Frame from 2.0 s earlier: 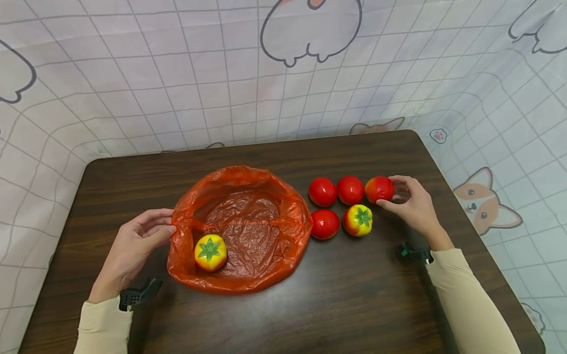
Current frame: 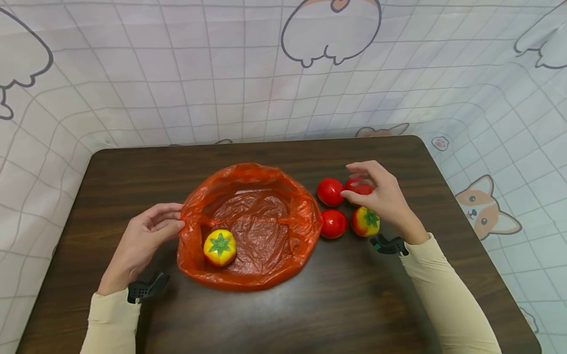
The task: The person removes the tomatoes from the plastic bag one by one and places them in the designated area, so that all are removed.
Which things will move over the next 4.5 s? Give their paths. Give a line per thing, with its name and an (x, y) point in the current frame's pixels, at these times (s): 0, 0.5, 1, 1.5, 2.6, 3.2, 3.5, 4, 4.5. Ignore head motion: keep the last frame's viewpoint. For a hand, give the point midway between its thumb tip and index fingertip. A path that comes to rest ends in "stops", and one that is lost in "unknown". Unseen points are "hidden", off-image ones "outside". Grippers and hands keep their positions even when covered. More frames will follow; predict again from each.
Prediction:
yellow-red tomato with green leaves: (220, 248) (220, 248) (220, 248) (220, 248) (219, 247) (219, 246) (225, 240) (243, 225) (278, 206)
right hand: (342, 181) (305, 188) (266, 194) (237, 209) (223, 239) (221, 243) (228, 238) (245, 223) (279, 207)

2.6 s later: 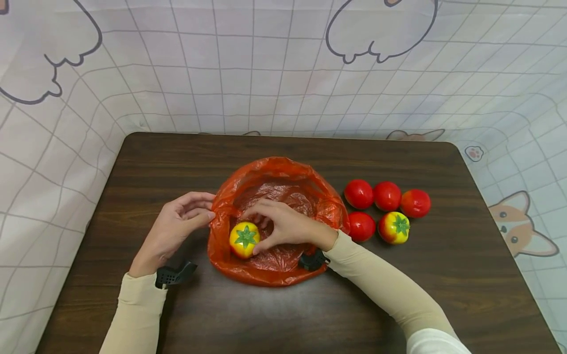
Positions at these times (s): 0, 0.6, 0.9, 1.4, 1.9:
yellow-red tomato with green leaves: (245, 240) (244, 239) (251, 233) (270, 221) (307, 206)
right hand: (248, 232) (246, 237) (254, 232) (272, 220) (308, 206)

